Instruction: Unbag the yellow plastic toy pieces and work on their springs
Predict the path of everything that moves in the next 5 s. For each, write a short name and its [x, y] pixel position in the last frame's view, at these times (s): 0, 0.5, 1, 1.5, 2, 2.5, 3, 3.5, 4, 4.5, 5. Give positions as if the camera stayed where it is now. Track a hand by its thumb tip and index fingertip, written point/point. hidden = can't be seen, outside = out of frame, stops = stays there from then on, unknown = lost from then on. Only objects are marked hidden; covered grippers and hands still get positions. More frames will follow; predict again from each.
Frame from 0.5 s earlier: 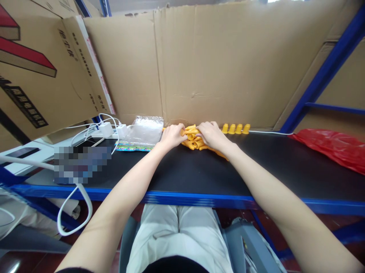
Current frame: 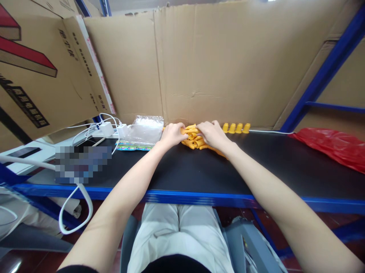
yellow plastic stem with spring: [186, 130] [186, 131] [186, 130] [186, 130] [185, 127] [189, 129] [178, 123] [163, 123] [166, 124] [166, 124] [168, 128]
yellow plastic toy cup: [198, 130] [198, 131] [198, 130] [197, 130] [199, 129] [203, 127] [228, 125] [230, 134] [226, 132] stops
left hand: [186, 135]/[184, 130] [185, 136]/[183, 130] [184, 135]/[184, 129] [185, 135]/[183, 136] [187, 132]/[187, 127] [188, 133]/[186, 128] [176, 129]/[175, 126] [166, 130]/[168, 125] [166, 133]/[170, 127] [167, 134]/[171, 127] [170, 136]/[172, 130]
right hand: [199, 132]/[197, 132] [200, 132]/[196, 131] [200, 131]/[196, 130] [199, 130]/[197, 130] [201, 132]/[197, 127] [207, 129]/[202, 128] [224, 123]/[228, 124] [228, 139]/[231, 139] [228, 138]/[226, 138] [226, 139]/[225, 138] [221, 130]/[222, 133]

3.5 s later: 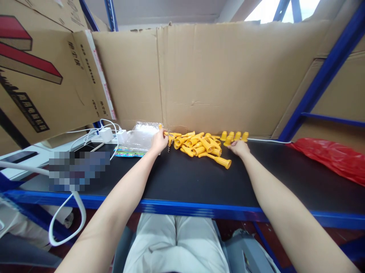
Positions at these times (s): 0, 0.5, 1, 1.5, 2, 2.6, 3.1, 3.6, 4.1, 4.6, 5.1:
yellow plastic stem with spring: [162, 130] [165, 131] [165, 130] [167, 134] [171, 136] [166, 136] hidden hidden hidden hidden hidden
yellow plastic stem with spring: hidden hidden hidden hidden hidden [185, 139] [184, 133] [186, 138] [176, 133] [167, 128] [167, 135]
yellow plastic toy cup: hidden hidden hidden hidden hidden [207, 144] [198, 139] [199, 138] [206, 137] [205, 138] [221, 129]
left hand: [166, 136]/[167, 132] [165, 139]/[169, 134] [166, 140]/[171, 134] [169, 142]/[171, 136] [169, 138]/[171, 132] [181, 143]/[182, 138] [188, 140]/[188, 133] [186, 143]/[186, 137] [179, 139]/[180, 135] [171, 139]/[171, 131] [167, 148]/[172, 136]
right hand: [227, 147]/[230, 146] [226, 146]/[225, 146] [224, 147]/[223, 145] [220, 138]/[220, 141] [209, 156]/[217, 152] [207, 146]/[210, 148] [198, 141]/[197, 139] [201, 140]/[198, 138] [206, 138]/[205, 135] [204, 140]/[204, 136] [216, 129]/[218, 127]

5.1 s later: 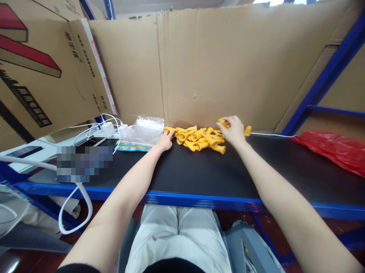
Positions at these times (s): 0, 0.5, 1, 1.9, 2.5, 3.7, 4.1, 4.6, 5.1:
yellow plastic toy cup: [224, 123] [238, 137] [234, 135] hidden hidden hidden hidden hidden hidden
yellow plastic stem with spring: hidden hidden hidden [186, 132] [184, 125] [187, 132] [187, 132] [189, 132] [190, 136]
yellow plastic toy cup: hidden hidden hidden [210, 132] [199, 129] [200, 133] [200, 133] [202, 132] [207, 134]
left hand: [169, 142]/[174, 131] [169, 134]/[171, 131] [169, 130]/[173, 127] [179, 134]/[184, 134] [189, 132]/[190, 123] [188, 139]/[186, 135] stops
right hand: [219, 123]/[221, 121] [238, 140]/[240, 141] [236, 141]/[235, 140] [208, 136]/[212, 139] [202, 132]/[197, 128] [202, 136]/[200, 133] [203, 136]/[200, 134] [207, 132]/[203, 132] [208, 136]/[207, 135]

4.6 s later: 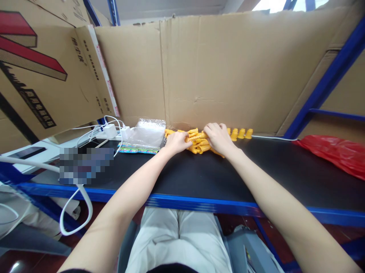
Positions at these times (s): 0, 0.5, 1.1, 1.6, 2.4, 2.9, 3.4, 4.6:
yellow plastic stem with spring: [190, 135] [192, 139] [184, 135] [180, 133] [169, 123] [173, 126] [178, 130] [169, 132]
yellow plastic toy cup: [203, 135] [208, 137] [212, 129] [246, 139] [240, 137] stops
left hand: [190, 142]/[188, 138] [190, 143]/[188, 139] [186, 140]/[183, 141] [179, 137]/[179, 137] [172, 133]/[173, 124] [171, 136]/[178, 131] [176, 136]/[181, 133] [179, 144]/[179, 136]
right hand: [208, 135]/[204, 134] [209, 139]/[208, 138] [214, 132]/[212, 127] [242, 142]/[247, 143] [239, 143]/[238, 142] [235, 144]/[237, 143] [235, 144]/[237, 144] [215, 137]/[217, 136]

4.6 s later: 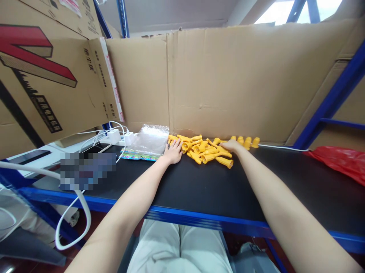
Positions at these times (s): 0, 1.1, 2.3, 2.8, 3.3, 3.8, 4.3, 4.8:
yellow plastic stem with spring: hidden [186, 140] [185, 136] [173, 132] [175, 133] [175, 137] stops
yellow plastic toy cup: hidden [201, 141] [203, 143] [208, 142] [217, 138] [259, 143] [257, 149] [254, 147]
left hand: [182, 151]/[183, 142] [186, 142]/[186, 133] [188, 143]/[190, 129] [177, 138]/[178, 130] [175, 144]/[180, 134] [177, 145]/[179, 139] [176, 143]/[178, 138] [176, 143]/[179, 142]
right hand: [219, 144]/[222, 144] [202, 144]/[199, 137] [201, 145]/[201, 141] [206, 144]/[205, 140] [215, 139]/[215, 135] [256, 143]/[262, 141] [254, 154]/[258, 153] [248, 153]/[249, 151]

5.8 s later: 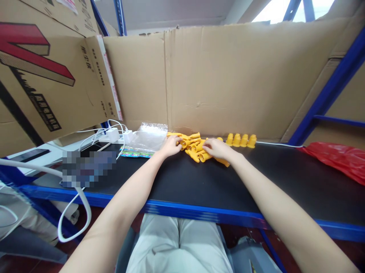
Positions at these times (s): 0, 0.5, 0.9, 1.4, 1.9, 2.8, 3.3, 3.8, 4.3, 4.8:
yellow plastic stem with spring: hidden [192, 135] [199, 130] [186, 131] [190, 139] [174, 130] [175, 132] stops
yellow plastic toy cup: hidden [203, 134] [193, 122] [201, 141] [202, 137] [212, 136] [220, 132] [228, 139] [235, 145] [230, 144]
left hand: [180, 144]/[183, 141] [189, 136]/[191, 136] [196, 140]/[200, 135] [186, 139]/[190, 132] [189, 143]/[188, 139] [179, 139]/[179, 133] [177, 145]/[180, 135] [175, 144]/[179, 135] stops
right hand: [205, 146]/[204, 149] [199, 135]/[195, 141] [198, 133]/[199, 136] [198, 145]/[197, 142] [206, 138]/[202, 137] [212, 138]/[211, 134] [217, 134]/[219, 130] unknown

